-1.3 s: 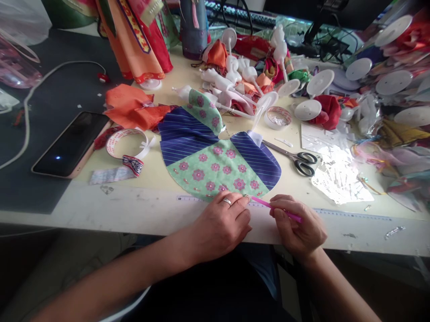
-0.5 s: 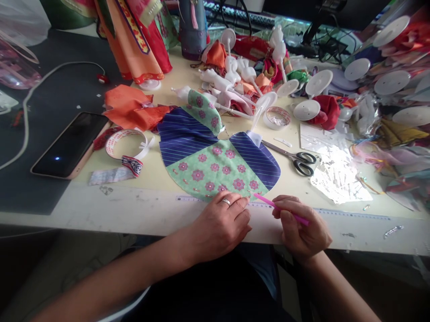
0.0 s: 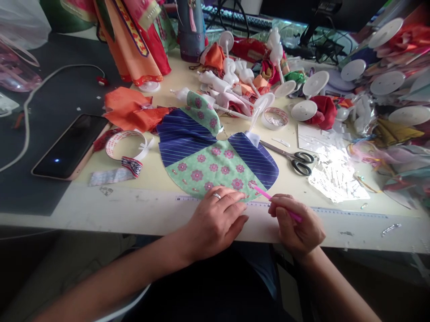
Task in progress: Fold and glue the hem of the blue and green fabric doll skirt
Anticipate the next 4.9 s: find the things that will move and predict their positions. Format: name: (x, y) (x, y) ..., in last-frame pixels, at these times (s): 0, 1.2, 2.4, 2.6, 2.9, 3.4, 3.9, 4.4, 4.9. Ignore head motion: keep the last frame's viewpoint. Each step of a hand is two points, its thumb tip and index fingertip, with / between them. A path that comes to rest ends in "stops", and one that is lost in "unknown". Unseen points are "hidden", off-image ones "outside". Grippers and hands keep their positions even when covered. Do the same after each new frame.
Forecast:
pink applicator pen: (275, 202) (249, 196) (249, 200) stops
left hand: (245, 216)/(247, 209) (240, 206)/(244, 208) stops
right hand: (275, 210)/(272, 200) (248, 209)/(241, 203) (246, 208)/(241, 203) (244, 207)/(240, 203) (244, 207)/(240, 203) (245, 207)/(240, 203) stops

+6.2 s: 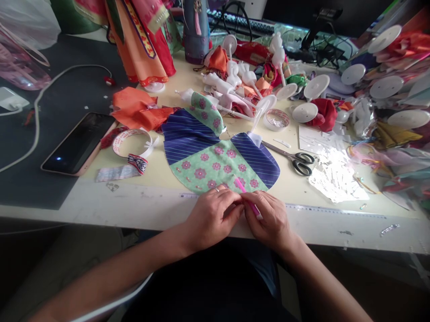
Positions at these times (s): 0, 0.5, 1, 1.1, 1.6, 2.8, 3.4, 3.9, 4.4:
pink applicator pen: (247, 197) (247, 196) (247, 196) (247, 196) (248, 198) (272, 205) (252, 198) (250, 197) (257, 196)
left hand: (242, 204)/(244, 205) (243, 204)/(244, 204) (243, 205)/(244, 205) (243, 205)/(244, 205) (242, 204)/(245, 206) (239, 199)/(240, 201) (241, 202)/(243, 208) (236, 203)/(238, 212) (246, 199)/(245, 197)
right hand: (246, 204)/(239, 199) (246, 204)/(239, 198) (245, 205)/(239, 199) (246, 204)/(239, 198) (248, 205)/(240, 199) (268, 217)/(260, 205) (249, 206)/(242, 203) (249, 203)/(245, 206) (251, 203)/(249, 202)

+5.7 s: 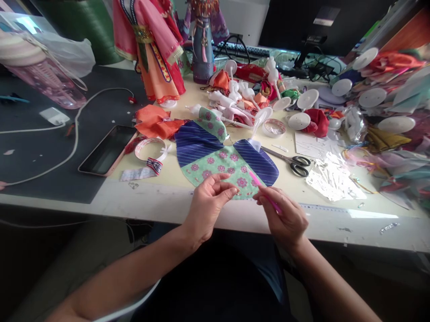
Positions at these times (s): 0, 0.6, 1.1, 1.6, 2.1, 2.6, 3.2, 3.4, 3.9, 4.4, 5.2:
pink applicator pen: (265, 191) (272, 214) (272, 214) (289, 200) (292, 201) (293, 201) (288, 201) (288, 201) (295, 202) (297, 200) (278, 149)
left hand: (239, 187)/(230, 177) (238, 187)/(228, 174) (239, 187)/(228, 175) (244, 199)/(245, 190) (257, 210)/(258, 206) (264, 212)/(261, 208) (264, 209)/(259, 204) (266, 211)/(259, 204) (270, 213)/(261, 202) (269, 211)/(263, 202) (239, 148)/(240, 150)
right hand: (262, 199)/(258, 187) (270, 219)/(265, 211) (269, 220)/(265, 211) (289, 204)/(285, 196) (291, 202)/(288, 198) (290, 204)/(288, 199) (285, 203)/(284, 200) (285, 203)/(284, 199) (293, 205)/(291, 200) (294, 202)/(292, 197) (281, 147)/(277, 149)

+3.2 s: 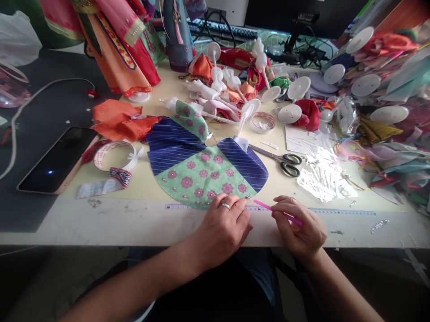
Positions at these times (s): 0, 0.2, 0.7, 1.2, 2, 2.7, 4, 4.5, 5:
pink applicator pen: (278, 212) (278, 212) (286, 213) (287, 211) (264, 153) (246, 163) (250, 163) (248, 164) (255, 169)
left hand: (252, 222)/(247, 214) (254, 224)/(247, 214) (258, 225)/(248, 212) (257, 224)/(251, 213) (220, 153)/(222, 155) (218, 154)/(218, 159) (218, 158)/(219, 162) stops
right hand: (275, 213)/(273, 211) (274, 213)/(273, 211) (283, 215)/(281, 212) (284, 212)/(282, 208) (268, 151)/(263, 154) (251, 165)/(246, 165) (253, 164)/(248, 163) (252, 165)/(246, 164) (256, 164)/(252, 171)

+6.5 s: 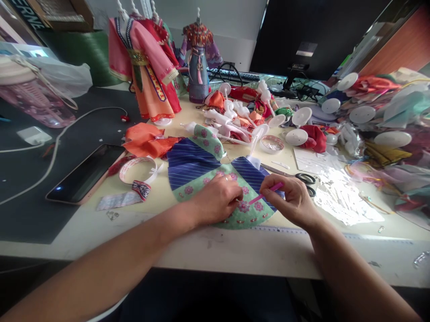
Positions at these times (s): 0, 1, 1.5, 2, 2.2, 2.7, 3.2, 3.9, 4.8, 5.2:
pink applicator pen: (265, 193) (265, 191) (279, 181) (311, 157) (296, 153) (278, 151) (277, 152) (300, 199) (290, 206) (292, 205)
left hand: (236, 200)/(239, 204) (239, 213)/(238, 212) (243, 212)/(241, 211) (247, 214)/(244, 210) (245, 211)/(241, 210) (240, 206)/(241, 212) (239, 205)/(240, 211) (252, 219)/(249, 216) (257, 234)/(259, 222) (259, 237)/(260, 220)
right hand: (264, 191)/(265, 197) (264, 188)/(265, 196) (279, 175)/(279, 180) (313, 154)/(312, 157) (294, 151)/(292, 151) (271, 151)/(267, 152) (271, 151)/(268, 153) (303, 196)/(301, 201) (290, 201)/(289, 208) (292, 199)/(291, 207)

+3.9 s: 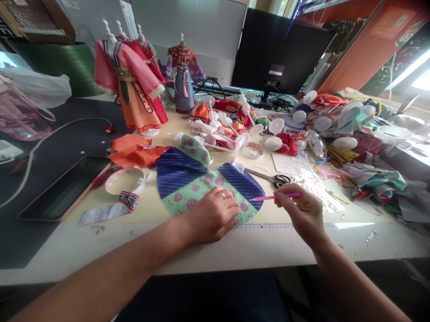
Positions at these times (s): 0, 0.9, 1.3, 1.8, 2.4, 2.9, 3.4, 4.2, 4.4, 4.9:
pink applicator pen: (275, 197) (269, 204) (270, 202) (270, 201) (270, 200) (271, 199) (269, 187) (265, 148) (261, 145) (260, 150)
left hand: (237, 219)/(235, 216) (243, 232)/(244, 221) (245, 234)/(246, 219) (245, 234)/(244, 218) (247, 236)/(245, 220) (248, 237)/(247, 219) (248, 236)/(250, 215) (246, 229)/(244, 212) (244, 227)/(242, 212) (239, 215)/(237, 206)
right hand: (278, 194)/(276, 198) (268, 199)/(268, 205) (270, 197)/(270, 205) (269, 197)/(269, 204) (269, 196)/(269, 204) (272, 192)/(272, 199) (273, 191)/(268, 186) (260, 159)/(259, 152) (255, 153)/(255, 150) (257, 154)/(257, 151)

